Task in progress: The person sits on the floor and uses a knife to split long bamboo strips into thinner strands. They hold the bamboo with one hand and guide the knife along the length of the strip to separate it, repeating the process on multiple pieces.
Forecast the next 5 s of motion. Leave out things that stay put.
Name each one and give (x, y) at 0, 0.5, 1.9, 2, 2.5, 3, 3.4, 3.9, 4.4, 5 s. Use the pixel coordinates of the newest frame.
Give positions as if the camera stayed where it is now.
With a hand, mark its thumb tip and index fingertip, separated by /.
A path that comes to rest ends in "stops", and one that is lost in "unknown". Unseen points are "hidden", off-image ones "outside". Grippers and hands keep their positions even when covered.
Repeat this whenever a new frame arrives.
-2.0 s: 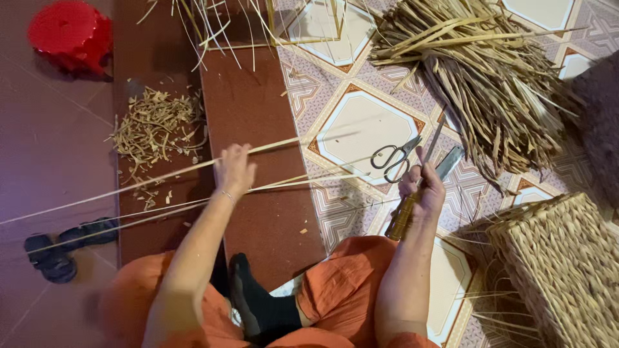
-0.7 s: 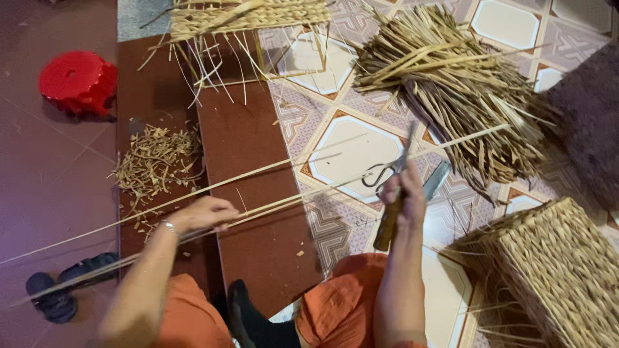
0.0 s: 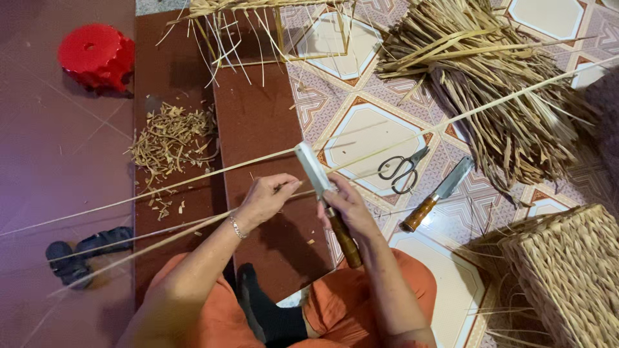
square-tipped knife with wooden handle: (329, 203) (357, 204) (440, 144) (449, 145) (493, 149) (353, 161) (440, 126) (529, 133) (429, 139) (341, 172)
long pale bamboo strip: (334, 174) (292, 193) (205, 142) (203, 141) (215, 133) (259, 153) (233, 135) (174, 132) (184, 144) (147, 194)
left hand: (296, 184)/(296, 183) (266, 199)/(267, 200) (231, 143)/(233, 146) (227, 142)/(228, 143) (240, 130)/(243, 131) (301, 141)/(291, 151) (261, 135)/(253, 142) (203, 127)/(187, 141) (210, 138)/(196, 151) (294, 150)/(294, 161)
right hand: (324, 191)/(317, 178) (356, 191)/(356, 174) (449, 121)/(442, 100) (458, 123)/(452, 102) (504, 135)/(503, 91) (351, 140)/(341, 123) (448, 105)/(444, 106) (547, 105)/(546, 105) (437, 117)/(432, 87) (339, 158)/(330, 129)

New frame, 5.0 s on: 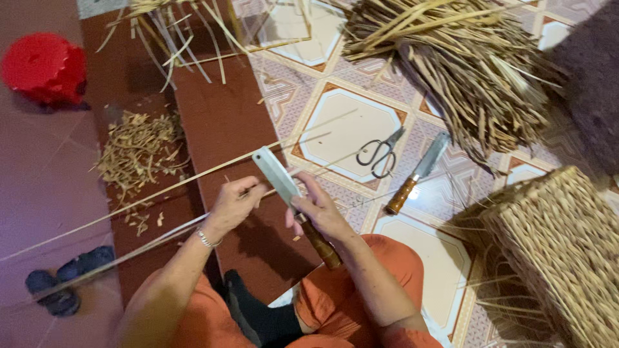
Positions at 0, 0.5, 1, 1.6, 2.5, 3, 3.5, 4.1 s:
square-tipped knife with wooden handle: (296, 207) (328, 193) (341, 182) (324, 188) (305, 207) (308, 210) stops
long pale bamboo strip: (164, 236) (161, 227) (154, 218) (110, 224) (118, 237) (120, 232) (123, 234) (131, 233)
left hand: (265, 187)/(266, 194) (263, 188)/(266, 184) (260, 183)/(261, 182) (260, 169)/(261, 166) (278, 177)/(279, 176) (284, 185)/(285, 184) stops
right hand: (292, 199)/(287, 175) (322, 183)/(322, 155) (338, 169)/(338, 146) (312, 170)/(308, 167) (317, 180)/(291, 217) (319, 189)/(294, 185) (321, 192)/(292, 185) (323, 192)/(298, 196)

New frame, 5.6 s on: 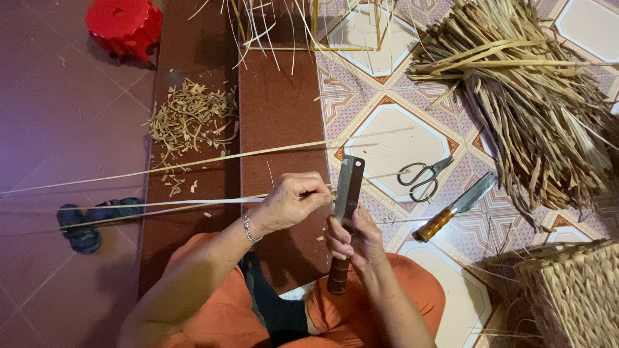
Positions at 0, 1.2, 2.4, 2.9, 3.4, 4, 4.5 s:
square-tipped knife with wooden handle: (344, 224) (351, 214) (349, 209) (345, 207) (338, 204) (339, 203) (350, 190)
long pale bamboo strip: (179, 203) (177, 204) (185, 201) (178, 206) (192, 210) (182, 201) (186, 196)
left hand: (330, 198)/(326, 199) (327, 190)/(320, 193) (324, 192)/(316, 194) (326, 193)/(313, 195) (328, 188)/(317, 183) (337, 194)/(337, 189) (322, 180)/(327, 182)
right hand: (360, 211)/(336, 204) (369, 190)/(331, 185) (363, 193)/(331, 191) (362, 198)/(333, 192) (355, 187)/(329, 190) (352, 184)/(333, 192) (361, 165)/(344, 175)

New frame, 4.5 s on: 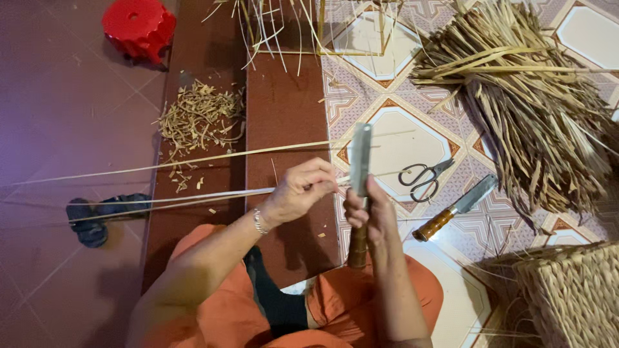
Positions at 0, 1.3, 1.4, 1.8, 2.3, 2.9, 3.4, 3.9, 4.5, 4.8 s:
square-tipped knife with wooden handle: (359, 196) (367, 194) (350, 198) (344, 208) (357, 194) (406, 188) (370, 204) (344, 221) (337, 214) (354, 202)
long pale bamboo strip: (203, 196) (212, 196) (217, 205) (242, 207) (238, 206) (275, 164) (294, 203) (340, 202) (351, 186) (335, 183)
left hand: (333, 186)/(337, 188) (289, 132)/(311, 144) (317, 144)/(336, 152) (365, 204)/(366, 178) (314, 161)/(320, 173) outside/(38, 70) (338, 123)/(357, 123) (400, 148)/(405, 148) (366, 200)/(365, 175) (343, 159)/(340, 167)
right hand: (371, 173)/(354, 182) (387, 176)/(357, 163) (371, 178)/(345, 170) (357, 187)/(340, 197) (370, 170)/(346, 177) (420, 161)/(403, 168) (395, 189)/(366, 174) (362, 197)/(342, 215) (338, 192)/(331, 202) (360, 179)/(348, 183)

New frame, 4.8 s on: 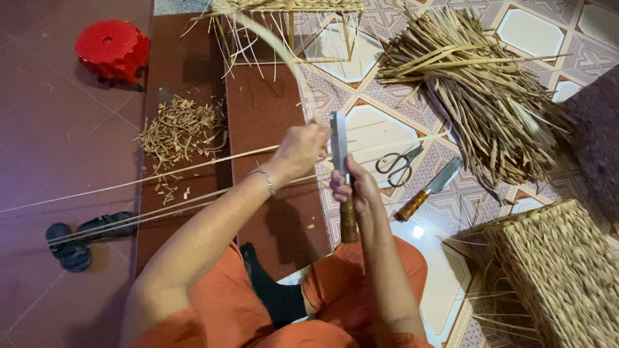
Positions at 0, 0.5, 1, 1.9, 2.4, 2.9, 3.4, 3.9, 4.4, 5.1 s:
square-tipped knife with wooden handle: (343, 178) (373, 163) (330, 155) (346, 178) (357, 161) (346, 167) (338, 163) (340, 163) (381, 146) (368, 151)
long pale bamboo strip: (324, 159) (302, 134) (306, 130) (321, 158) (329, 149) (325, 156) (321, 144) (340, 119) (353, 131) (344, 131)
left hand: (329, 132)/(327, 142) (154, 49)/(181, 60) (258, 32)/(278, 37) (312, 164)/(308, 168) (313, 162)/(308, 166) (311, 170)/(306, 171) (312, 144)/(308, 132) (349, 110)/(343, 110) (367, 94)/(366, 100) (344, 94)/(348, 99)
right hand: (348, 154)/(336, 160) (383, 138)/(360, 142) (342, 132)/(317, 125) (355, 155)/(327, 160) (367, 140)/(343, 145) (344, 151)/(334, 153) (328, 147)/(323, 147) (326, 147)/(321, 149) (360, 127)/(360, 134) (348, 114)/(349, 131)

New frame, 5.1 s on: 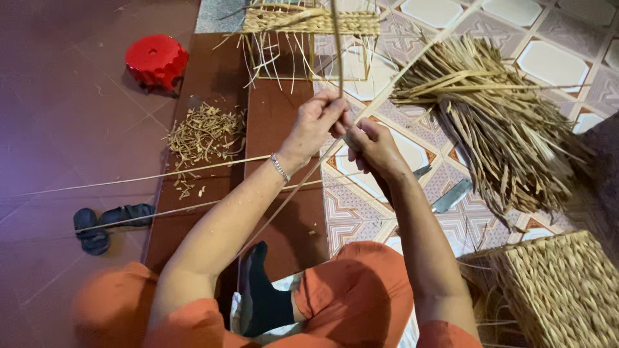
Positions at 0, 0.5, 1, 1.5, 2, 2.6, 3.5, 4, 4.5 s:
square-tipped knife with wooden handle: (368, 160) (364, 146) (414, 133) (334, 155) (317, 167) (311, 168) (379, 144) (383, 139) (308, 185)
long pale bamboo strip: (343, 138) (294, 153) (277, 150) (291, 149) (290, 136) (302, 139) (264, 157) (270, 156) (289, 155)
left hand: (343, 102)/(348, 107) (197, 95)/(207, 102) outside/(34, 72) (79, 21)/(109, 32) (103, 10)/(138, 31) (302, 126)/(299, 126) (73, 62)/(98, 75) (75, 72)/(96, 69) (123, 72)/(146, 68)
right hand: (349, 123)/(350, 140) (358, 121)/(354, 131) (411, 106)/(407, 114) (326, 138)/(322, 138) (303, 148)/(300, 150) (294, 149)/(297, 158) (372, 122)/(373, 132) (383, 121)/(373, 120) (295, 164)/(295, 171)

